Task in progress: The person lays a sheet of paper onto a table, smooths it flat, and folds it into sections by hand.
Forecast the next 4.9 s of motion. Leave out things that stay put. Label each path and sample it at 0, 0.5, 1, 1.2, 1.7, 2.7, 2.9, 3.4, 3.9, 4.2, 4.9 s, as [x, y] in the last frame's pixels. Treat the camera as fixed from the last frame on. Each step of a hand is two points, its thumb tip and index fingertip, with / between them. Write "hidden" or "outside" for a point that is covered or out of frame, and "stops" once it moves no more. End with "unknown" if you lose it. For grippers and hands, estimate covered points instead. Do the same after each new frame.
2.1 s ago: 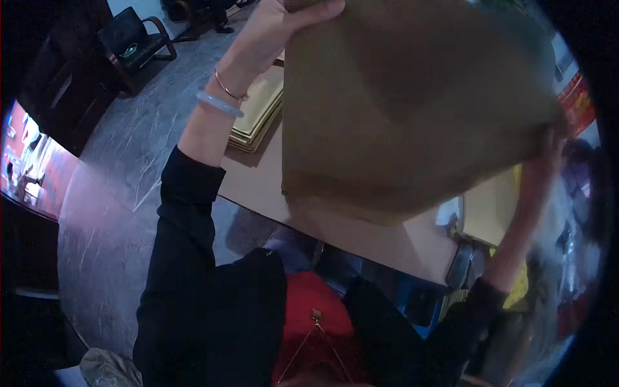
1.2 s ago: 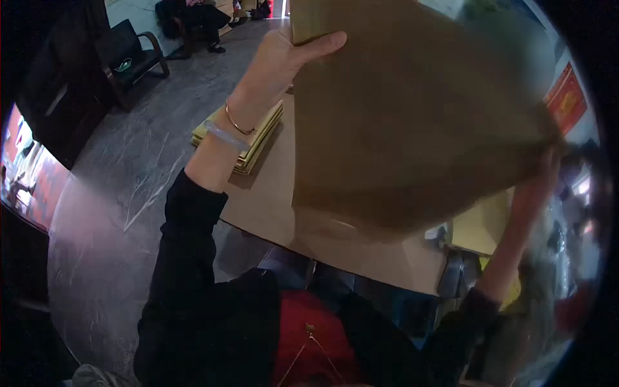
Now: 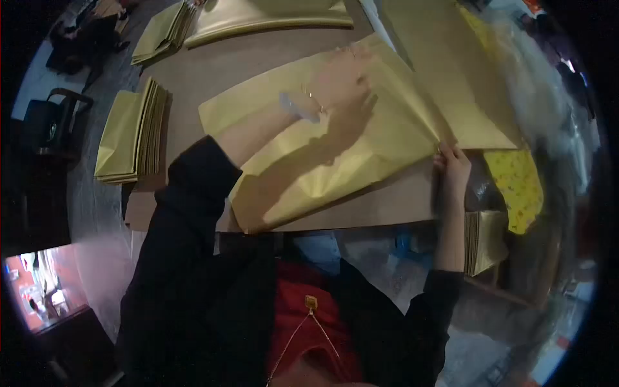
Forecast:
large gold paper sheet: [324, 135] [285, 149] [272, 150] [265, 150] [264, 153] [281, 145] [277, 150] [269, 147] [265, 150] [272, 155] [281, 152]
left hand: [364, 83]/[365, 56] [225, 220]/[201, 199] [188, 214]/[185, 215] [183, 219]/[179, 223] [186, 221]/[180, 225] [185, 214]/[177, 219] [186, 218]/[180, 225] [187, 220]/[181, 225] [187, 223]/[181, 229] stops
right hand: [444, 145]/[441, 151] [400, 216]/[398, 216] [391, 221]/[392, 219] [387, 218]/[389, 214] [386, 221]/[387, 221] [389, 203]/[391, 207] [389, 205]/[391, 212] [390, 207]/[392, 216] [391, 208]/[394, 213] [392, 208]/[396, 206] [394, 210]/[406, 206]

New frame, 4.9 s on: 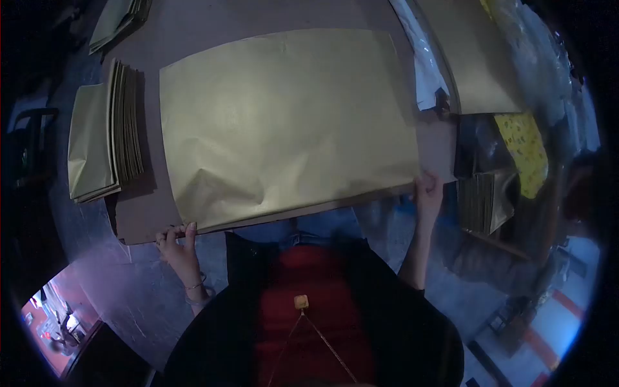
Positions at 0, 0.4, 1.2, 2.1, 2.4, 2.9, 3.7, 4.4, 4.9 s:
large gold paper sheet: [292, 121] [289, 121] [305, 125] [305, 125] [307, 124] [303, 125] [295, 127] [279, 121] [270, 121]
right hand: [417, 176]/[428, 170] [341, 175]/[342, 164] [429, 171]/[425, 174] [421, 179]/[424, 182] [424, 179]/[426, 183] [422, 180]/[423, 185] [421, 181]/[426, 182] [419, 179]/[419, 176] [420, 179]/[416, 165]

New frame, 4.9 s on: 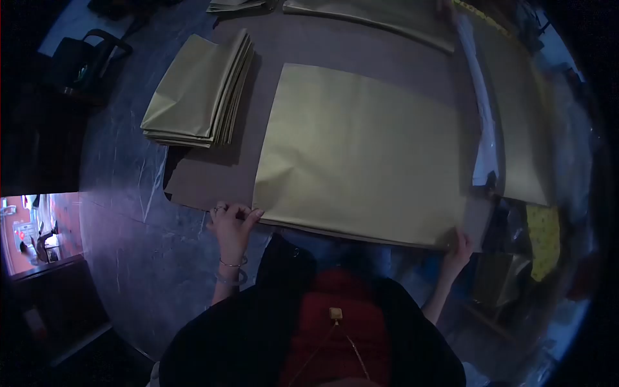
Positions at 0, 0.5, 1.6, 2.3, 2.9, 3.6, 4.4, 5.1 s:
large gold paper sheet: [368, 153] [373, 158] [371, 160] [366, 170] [367, 162] [371, 159] stops
left hand: [260, 213]/[247, 215] [257, 214]/[246, 216] [257, 209]/[266, 183] [284, 218]/[296, 206] [291, 211]/[297, 188] [335, 202]/[342, 179] stops

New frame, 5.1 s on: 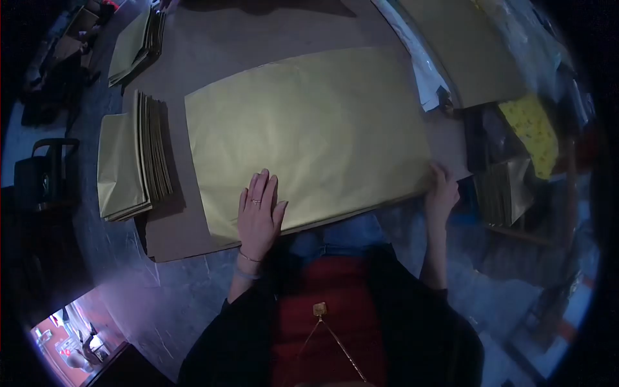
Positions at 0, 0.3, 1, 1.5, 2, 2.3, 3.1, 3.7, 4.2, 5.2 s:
right hand: [438, 183]/[435, 163] [365, 153]/[367, 130] [386, 145]/[393, 123] [304, 135]/[305, 107] [347, 85]/[351, 66] [388, 77]/[395, 61] [376, 63]/[382, 48] [402, 153]/[402, 131] stops

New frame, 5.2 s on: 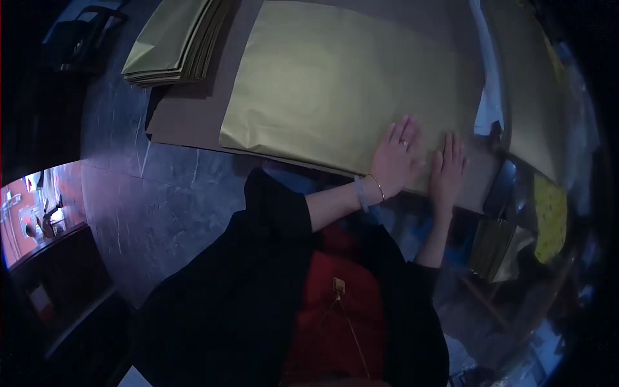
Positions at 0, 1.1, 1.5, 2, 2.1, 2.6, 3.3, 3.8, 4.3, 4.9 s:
left hand: [422, 163]/[420, 129] [275, 138]/[240, 117] [286, 145]/[242, 118] [294, 149]/[242, 117] [291, 148]/[243, 117] [292, 150]/[243, 118] [291, 149]/[241, 116] [277, 146]/[235, 121] [266, 141]/[227, 117] [247, 66]/[240, 75]
right hand: [439, 153]/[449, 134] [438, 152]/[449, 134] [440, 153]/[450, 134] [394, 136]/[414, 109] [315, 129]/[327, 90] [375, 138]/[387, 112] [449, 150]/[460, 135] [448, 151]/[459, 135] [461, 160]/[474, 149] [476, 150]/[479, 150]

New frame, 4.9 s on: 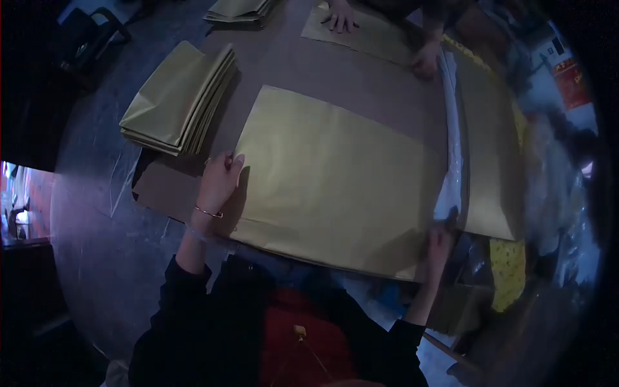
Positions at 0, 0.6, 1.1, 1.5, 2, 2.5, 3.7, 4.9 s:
large gold paper sheet: [334, 184] [332, 185] [333, 187] [335, 186] [334, 184] [351, 171] [322, 153] [326, 150]
left hand: [241, 156]/[232, 161] [236, 149]/[224, 157] [244, 154]/[231, 156] [255, 174]/[247, 167] [321, 275]/[332, 247] [323, 261]/[331, 236] [319, 264]/[312, 225] [311, 265]/[306, 231]
right hand: [433, 232]/[437, 230] [425, 225]/[430, 226] [422, 221]/[432, 223] [432, 222]/[428, 221] [427, 219]/[425, 224] [440, 228]/[435, 227] [278, 105]/[282, 98] [233, 152]/[238, 146]

